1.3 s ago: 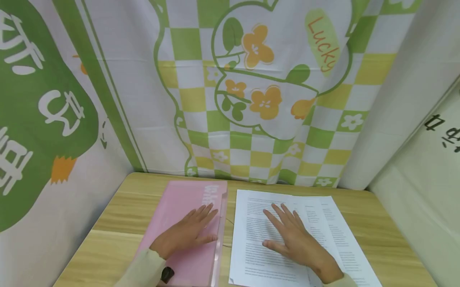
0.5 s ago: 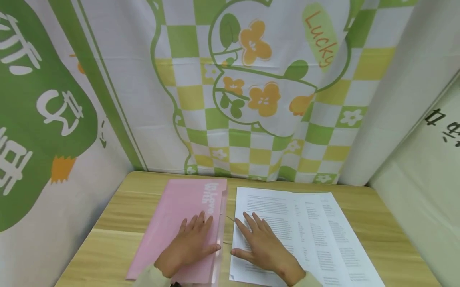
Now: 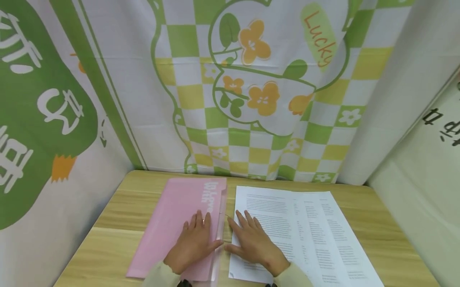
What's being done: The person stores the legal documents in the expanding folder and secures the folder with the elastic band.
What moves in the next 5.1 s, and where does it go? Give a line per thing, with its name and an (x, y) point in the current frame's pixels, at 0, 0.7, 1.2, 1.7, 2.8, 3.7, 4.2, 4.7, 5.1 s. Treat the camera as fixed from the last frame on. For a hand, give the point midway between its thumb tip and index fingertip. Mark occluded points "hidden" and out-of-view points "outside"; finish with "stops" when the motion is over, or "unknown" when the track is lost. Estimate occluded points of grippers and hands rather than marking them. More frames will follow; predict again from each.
left hand: (218, 225) (218, 228) (214, 231) (210, 229) (203, 217) (195, 213) stops
right hand: (229, 230) (225, 233) (224, 233) (224, 234) (225, 234) (242, 223) (284, 224) (291, 228) (295, 228)

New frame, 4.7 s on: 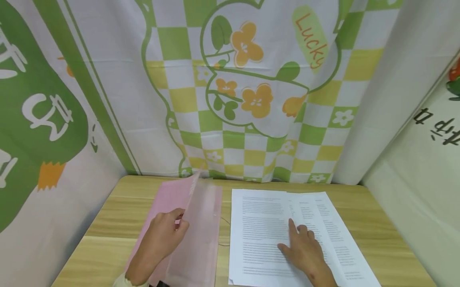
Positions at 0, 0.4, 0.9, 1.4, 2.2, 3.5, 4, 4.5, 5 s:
stack of printed documents: (263, 235) (267, 236) (269, 234) (269, 233) (269, 232) (252, 231) (251, 230) (247, 228) (239, 225)
right hand: (288, 231) (291, 230) (295, 229) (297, 228) (298, 224) (279, 221) (278, 218) (271, 216) (264, 211)

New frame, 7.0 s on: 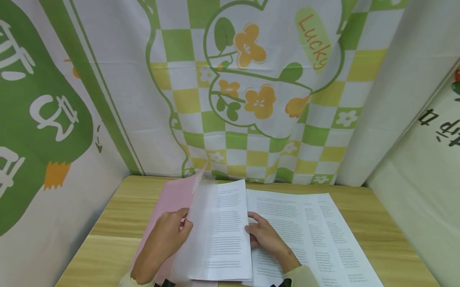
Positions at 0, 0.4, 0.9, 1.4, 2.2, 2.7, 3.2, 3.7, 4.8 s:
stack of printed documents: (219, 228) (212, 230) (209, 230) (206, 230) (203, 232) (200, 231) stops
right hand: (247, 219) (239, 219) (236, 220) (233, 221) (230, 220) (225, 219) (222, 220) (222, 218) (233, 225)

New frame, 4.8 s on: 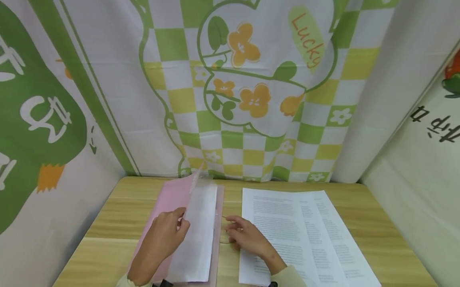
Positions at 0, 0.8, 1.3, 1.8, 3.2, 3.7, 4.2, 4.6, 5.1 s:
stack of printed documents: (285, 234) (285, 234) (285, 235) (281, 235) (277, 234) (273, 231) (264, 231) (258, 230) (250, 230)
right hand: (230, 224) (291, 237) (294, 242) (298, 236) (306, 228) (303, 225) (295, 223) (287, 221) (280, 220)

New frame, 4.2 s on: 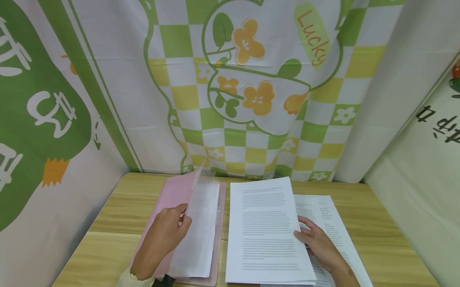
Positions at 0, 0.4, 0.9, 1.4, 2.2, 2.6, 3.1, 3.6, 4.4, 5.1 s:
stack of printed documents: (266, 229) (259, 228) (252, 228) (244, 224) (233, 224) (232, 225) (232, 227) (230, 225) (224, 227) (222, 225)
right hand: (296, 222) (289, 219) (281, 218) (275, 214) (265, 214) (265, 216) (265, 219) (263, 215) (256, 217) (259, 218)

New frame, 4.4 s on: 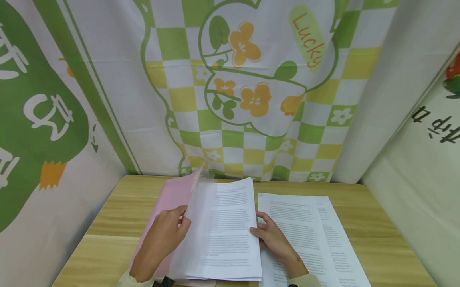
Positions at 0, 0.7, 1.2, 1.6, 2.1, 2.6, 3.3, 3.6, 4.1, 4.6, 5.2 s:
stack of printed documents: (222, 229) (220, 227) (217, 225) (212, 225) (210, 226) (207, 225) (201, 226) (201, 226) (199, 227) stops
right hand: (254, 218) (257, 219) (252, 219) (247, 219) (244, 217) (239, 217) (230, 219) (228, 219) (225, 220) (220, 220) (217, 220)

